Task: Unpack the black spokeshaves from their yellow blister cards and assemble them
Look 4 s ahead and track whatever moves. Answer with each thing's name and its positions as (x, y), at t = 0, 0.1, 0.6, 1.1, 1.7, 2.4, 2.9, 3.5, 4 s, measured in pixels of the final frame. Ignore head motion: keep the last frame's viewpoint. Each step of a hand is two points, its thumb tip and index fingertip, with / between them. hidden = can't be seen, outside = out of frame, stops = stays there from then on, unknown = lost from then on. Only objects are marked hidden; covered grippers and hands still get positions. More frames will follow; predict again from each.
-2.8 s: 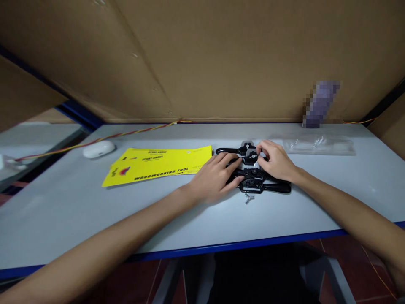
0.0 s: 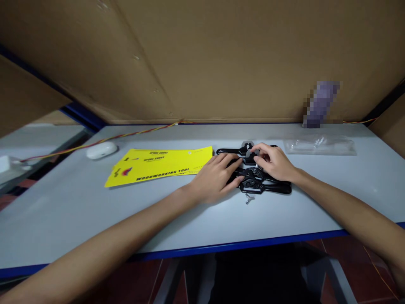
right hand: (255, 158)/(251, 154) (256, 154)/(252, 152) (255, 161)/(247, 153) (261, 156)/(251, 151) (261, 149)/(254, 150) (252, 151)/(251, 155) (256, 147)/(250, 151) stops

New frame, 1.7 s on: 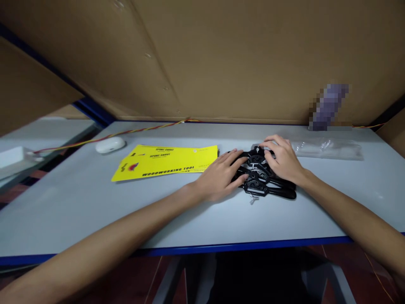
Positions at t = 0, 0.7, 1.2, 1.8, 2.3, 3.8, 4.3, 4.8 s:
right hand: (266, 150)/(258, 151) (257, 151)/(256, 155) (260, 148)/(255, 151) (261, 152)/(256, 157) (263, 150)/(258, 154) (261, 154)/(252, 157) (260, 152)/(258, 153) (255, 155)/(251, 153)

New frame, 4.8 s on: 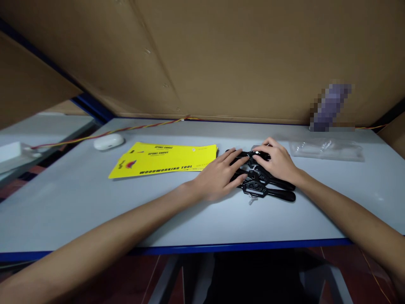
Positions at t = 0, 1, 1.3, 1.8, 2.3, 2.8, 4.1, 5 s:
left hand: (246, 175)/(247, 159) (246, 175)/(247, 159) (245, 175)/(247, 159) (246, 176)/(248, 159) (246, 175)/(247, 159) (245, 182)/(252, 174) (230, 175)/(239, 178) (230, 174)/(227, 175)
right hand: (255, 154)/(251, 152) (259, 151)/(253, 151) (257, 148)/(255, 147) (260, 152)/(253, 144) (258, 150)/(254, 152) (265, 158)/(265, 165) (252, 195)/(246, 181) (263, 183)/(258, 185)

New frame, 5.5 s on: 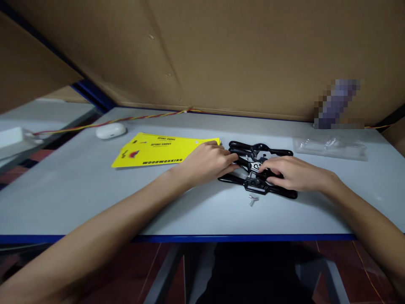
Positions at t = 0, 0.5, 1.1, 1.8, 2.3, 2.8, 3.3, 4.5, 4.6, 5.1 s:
slotted steel blade: (263, 156) (263, 156) (263, 156) (262, 177) (260, 179) (256, 177) (258, 177) stops
black cap iron: hidden hidden hidden hidden hidden hidden hidden (263, 172) (263, 177) (262, 181)
left hand: (239, 165)/(228, 163) (235, 166)/(219, 164) (245, 173)/(243, 169) (254, 190)/(251, 174) (255, 189)/(260, 172) (245, 179)/(247, 175) (247, 180)/(246, 180) (255, 182)/(256, 175) (256, 184)/(260, 173) (257, 182)/(261, 173)
right hand: (270, 178)/(260, 176) (278, 168)/(271, 163) (271, 156)/(268, 155) (266, 175)/(271, 175) (274, 167)/(268, 166) (259, 177)/(255, 179) (264, 182)/(275, 180) (266, 166)/(275, 174) (269, 170)/(274, 176) (274, 173)/(273, 180)

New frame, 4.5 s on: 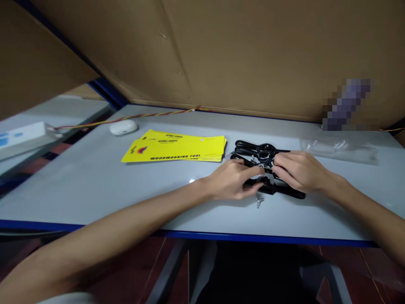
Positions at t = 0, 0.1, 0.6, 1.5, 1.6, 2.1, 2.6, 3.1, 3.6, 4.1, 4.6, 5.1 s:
black cap iron: (268, 172) (268, 177) (267, 181) (265, 181) stops
small silver screw: hidden hidden (275, 176) (266, 181) stops
left hand: (261, 182)/(262, 176) (261, 185)/(265, 173) (262, 182)/(266, 173) (260, 182)/(266, 174) (260, 182)/(267, 174) (261, 183)/(266, 174) (263, 186)/(266, 175) (266, 191)/(265, 176) stops
right hand: (273, 167)/(281, 175) (275, 170)/(279, 177) (280, 175)/(278, 181) (271, 181)/(270, 184) (271, 181)/(271, 186) (271, 180)/(272, 185) (272, 180)/(275, 186) (267, 185)/(268, 188) (267, 184)/(264, 182) (266, 186)/(269, 189) (277, 185)/(271, 185) (278, 186)/(274, 188)

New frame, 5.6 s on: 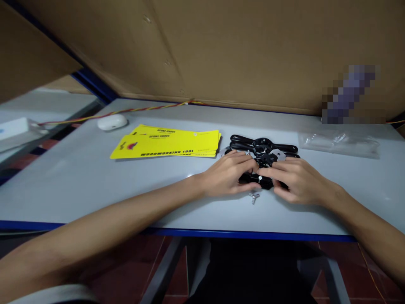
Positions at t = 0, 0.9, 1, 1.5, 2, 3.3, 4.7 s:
right hand: (275, 180)/(258, 176) (276, 184)/(265, 182) (276, 187)/(266, 187) (279, 184)/(265, 181) (276, 185)/(266, 186) (271, 181)/(272, 186) (271, 177)/(263, 177)

